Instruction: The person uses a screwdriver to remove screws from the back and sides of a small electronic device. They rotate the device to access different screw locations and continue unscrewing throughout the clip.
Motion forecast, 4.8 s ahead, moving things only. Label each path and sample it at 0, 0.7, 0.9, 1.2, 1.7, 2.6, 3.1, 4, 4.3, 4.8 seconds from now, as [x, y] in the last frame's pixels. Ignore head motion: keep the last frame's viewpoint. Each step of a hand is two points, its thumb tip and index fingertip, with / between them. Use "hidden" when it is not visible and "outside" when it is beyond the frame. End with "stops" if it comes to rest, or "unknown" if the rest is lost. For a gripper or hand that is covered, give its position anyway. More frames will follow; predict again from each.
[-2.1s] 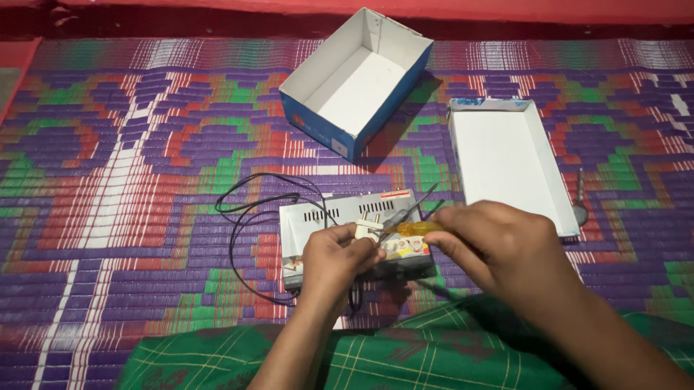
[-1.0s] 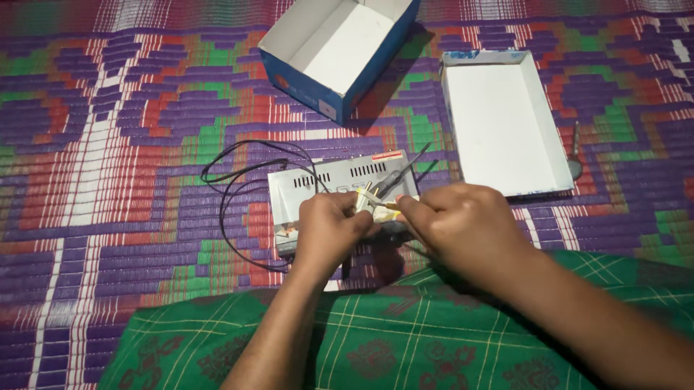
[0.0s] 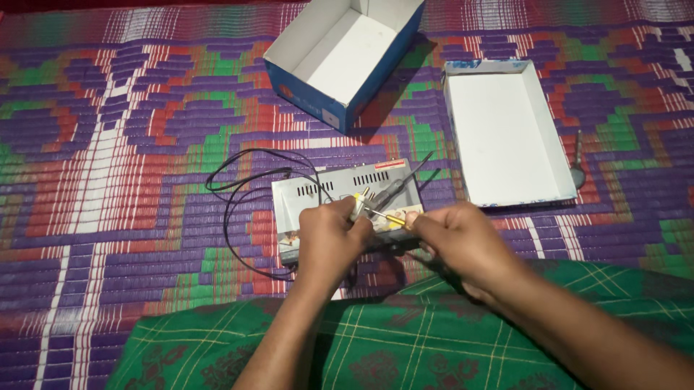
yellow-handled screwdriver: [399, 221] [411, 208] [408, 208] [399, 211] [397, 216] [398, 228] [395, 225] [400, 215] [408, 202] [410, 190]
white and yellow plug with black cord: [359, 207] [356, 199] [358, 200] [364, 202] [369, 210] [370, 214] [366, 210] [358, 199] [352, 193] [360, 192]
left hand: [364, 216]/[357, 222] [361, 207]/[371, 205] [364, 208]/[372, 205] [367, 211]/[376, 205] [372, 220]/[377, 211] [370, 227]/[372, 229] [366, 222]/[371, 220] [361, 202]/[371, 199] [350, 197]/[360, 195] [359, 199]/[363, 186]
right hand: [405, 214]/[396, 237] [413, 213]/[418, 204] [413, 220]/[408, 198] [408, 223]/[403, 205] [416, 237]/[406, 215] [401, 239]/[418, 245] [402, 229]/[404, 228] [407, 211]/[408, 233] [417, 201]/[410, 220] [423, 189]/[406, 207]

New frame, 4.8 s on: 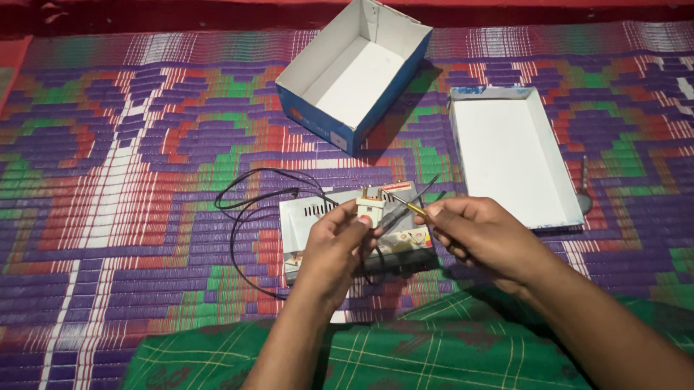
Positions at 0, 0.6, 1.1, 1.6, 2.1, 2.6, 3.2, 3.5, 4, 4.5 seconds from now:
yellow-handled screwdriver: [420, 210] [413, 219] [404, 240] [393, 242] [391, 243] [401, 247] [417, 242] [425, 235] [437, 226] [426, 229]
white and yellow plug with black cord: [370, 210] [346, 214] [340, 228] [349, 233] [357, 236] [366, 234] [363, 218] [367, 203] [360, 209] [370, 212]
left hand: [369, 217]/[372, 204] [327, 199]/[349, 204] [288, 203]/[352, 218] [293, 207]/[362, 223] [307, 209]/[367, 231] [335, 210]/[375, 235] [337, 203]/[376, 213] [348, 202]/[371, 192] [360, 210]/[359, 194] [372, 216]/[374, 189]
right hand: [432, 209]/[416, 226] [420, 226]/[412, 226] [406, 254]/[399, 227] [408, 262]/[400, 238] [414, 266]/[403, 246] [411, 254]/[404, 238] [426, 230]/[408, 241] [433, 218]/[411, 225] [445, 208]/[419, 215] [432, 209]/[412, 217]

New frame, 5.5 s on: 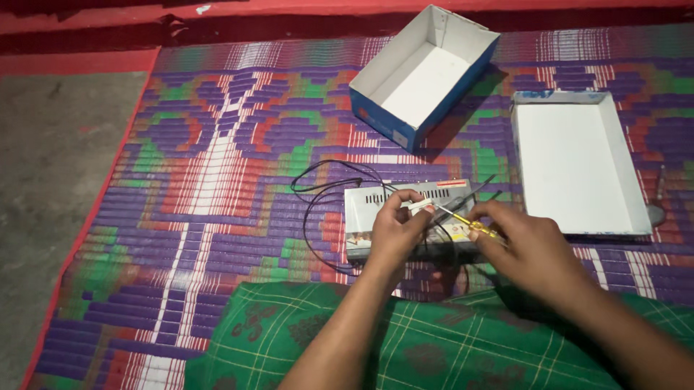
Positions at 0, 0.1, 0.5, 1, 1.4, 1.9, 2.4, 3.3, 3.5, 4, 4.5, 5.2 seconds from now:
yellow-handled screwdriver: [475, 226] [469, 226] [468, 226] [473, 218] [467, 212] [455, 218] [453, 215] [453, 225] [456, 223] [473, 186] [470, 197] [489, 176]
white and yellow plug with black cord: [421, 210] [425, 210] [429, 209] [437, 210] [438, 212] [435, 213] [429, 212] [427, 216] [426, 215] [407, 196] [390, 190] [326, 177]
slim grey metal tool: [462, 198] [462, 198] [462, 198] [462, 198] [462, 198] [462, 198] [462, 198] [462, 198] [462, 198] [462, 198] [450, 196] [470, 173]
left hand: [432, 211]/[424, 201] [429, 212]/[427, 203] [439, 226]/[432, 193] [444, 229]/[438, 198] [446, 229]/[442, 197] [446, 230]/[438, 201] [438, 230]/[424, 193] [438, 226]/[426, 201] [432, 226]/[425, 197] [417, 210]/[408, 184] [407, 202]/[389, 179] [326, 186]/[325, 158]
right hand: [470, 235]/[473, 215] [470, 239]/[466, 220] [475, 239]/[468, 215] [484, 232]/[478, 211] [486, 235]/[472, 211] [471, 239]/[463, 217] [469, 235]/[464, 221] [456, 234]/[459, 228] [466, 227]/[464, 232] [486, 192]/[479, 205] [467, 211]/[460, 189] [480, 190]/[488, 171]

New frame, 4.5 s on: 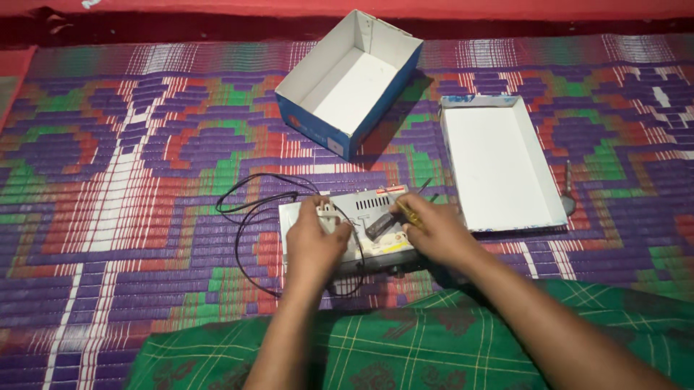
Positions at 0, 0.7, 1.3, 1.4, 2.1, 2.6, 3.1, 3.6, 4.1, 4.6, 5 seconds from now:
yellow-handled screwdriver: [410, 214] [426, 192] [425, 192] [425, 196] [428, 208] [423, 211] [425, 206] hidden hidden hidden [435, 159]
white and yellow plug with black cord: [327, 217] [254, 207] [289, 208] [311, 213] [332, 222] [302, 223] [276, 223] [252, 220] [249, 226] [243, 239] [243, 239]
grey set-top box: [355, 234] [355, 234] [355, 234] [355, 234] [358, 238] [357, 238] [360, 241] [376, 227] [393, 226] [375, 231] [376, 218]
slim grey metal tool: [390, 217] [405, 193] [408, 195] [409, 196] [437, 223] stops
left hand: [347, 225]/[326, 202] [256, 215]/[253, 183] [301, 216]/[284, 191] [333, 222]/[307, 194] [369, 238]/[331, 208] [322, 239]/[314, 214] [288, 229]/[269, 216] [268, 218]/[246, 208] [287, 241]/[262, 210] [418, 277]/[410, 208] [387, 248]/[365, 201]
right hand: [408, 230]/[399, 208] [419, 206]/[425, 187] [417, 207]/[426, 189] [413, 211]/[426, 197] [405, 217]/[412, 229] [399, 223]/[403, 228] [405, 211]/[416, 227] [427, 190]/[434, 208] [440, 187]/[433, 200] [430, 188]/[431, 206] [447, 168]/[432, 191]

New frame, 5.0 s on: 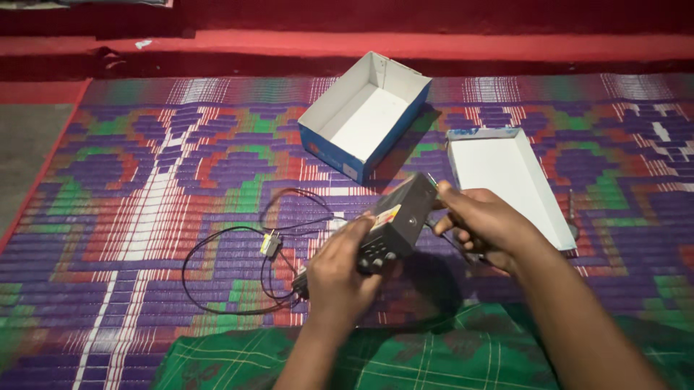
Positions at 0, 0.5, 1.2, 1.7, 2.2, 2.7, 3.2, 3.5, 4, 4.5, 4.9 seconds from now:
yellow-handled screwdriver: [434, 182] [480, 192] [451, 208] [449, 211] [450, 214] [441, 217] [433, 231] [439, 232] [445, 243] [455, 240] [433, 240]
grey set-top box: [374, 233] [379, 218] [375, 225] [378, 225] [380, 228] [380, 225] [390, 230] [391, 231] [390, 236] stops
left hand: [388, 264]/[367, 219] [374, 243]/[349, 209] [389, 244]/[357, 210] [391, 246]/[360, 211] [393, 249]/[365, 214] [388, 246]/[360, 210] [391, 249]/[376, 214] [391, 252]/[378, 217] [391, 256]/[374, 218] [387, 258]/[375, 218] [393, 257]/[378, 221]
right hand: [445, 190]/[432, 211] [482, 209]/[484, 192] [476, 206]/[489, 182] [476, 203]/[488, 188] [483, 201]/[491, 193] [471, 212]/[472, 192] [478, 254]/[447, 225] [500, 252]/[451, 225] [486, 263]/[460, 232] [487, 266]/[473, 229] [473, 265]/[444, 236]

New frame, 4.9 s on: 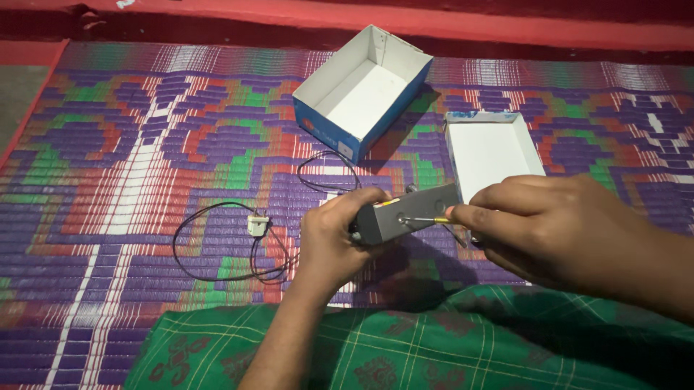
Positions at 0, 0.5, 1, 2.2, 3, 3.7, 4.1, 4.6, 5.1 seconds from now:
yellow-handled screwdriver: [442, 220] [439, 220] [438, 227] [452, 228] [437, 223] [430, 222] [424, 224] [429, 226] [449, 182]
grey set-top box: [402, 216] [401, 219] [403, 222] [402, 218] [402, 218] [402, 220] [401, 219] [397, 217] [361, 208]
left hand: [398, 236]/[385, 199] [400, 237]/[388, 199] [397, 240]/[394, 202] [397, 236]/[389, 199] [398, 238]/[392, 202] [397, 239]/[392, 202] [395, 239]/[389, 198] [392, 237]/[386, 197] [359, 214]/[328, 177]
right hand: [482, 246]/[454, 215] [477, 241]/[448, 216] [493, 232]/[450, 212] [460, 238]/[463, 235] [461, 245]/[442, 220] [473, 235]/[437, 208] [471, 240]/[445, 209] [469, 252]/[448, 235] [459, 201]/[452, 184]

